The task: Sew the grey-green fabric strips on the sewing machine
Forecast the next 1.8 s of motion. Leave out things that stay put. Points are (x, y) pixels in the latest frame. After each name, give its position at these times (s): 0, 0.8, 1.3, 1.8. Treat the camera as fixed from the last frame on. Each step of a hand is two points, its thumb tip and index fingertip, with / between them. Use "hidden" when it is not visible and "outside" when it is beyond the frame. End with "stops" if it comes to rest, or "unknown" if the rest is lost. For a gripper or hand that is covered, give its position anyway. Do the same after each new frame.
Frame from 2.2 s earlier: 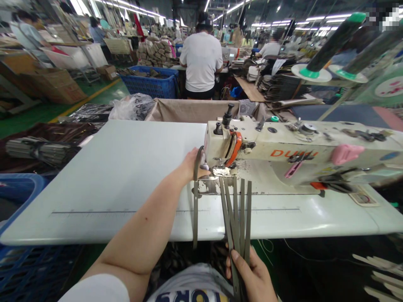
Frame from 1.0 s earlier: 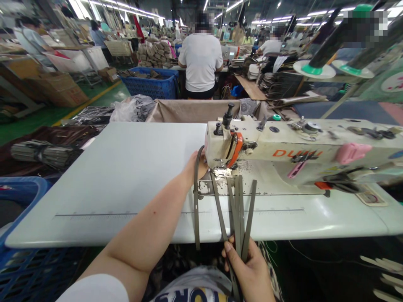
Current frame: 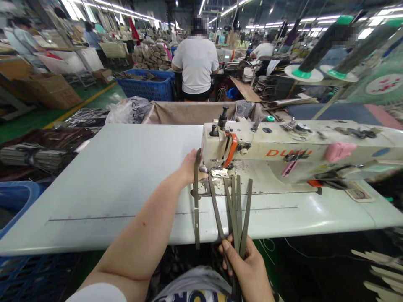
single grey-green fabric strip: (216, 210) (211, 188) hidden hidden
left hand: (205, 172)/(207, 158) (207, 183)/(209, 165) unknown
right hand: (224, 236)/(228, 245) (232, 248)/(227, 253) (230, 247)/(227, 248) (229, 247)/(227, 246)

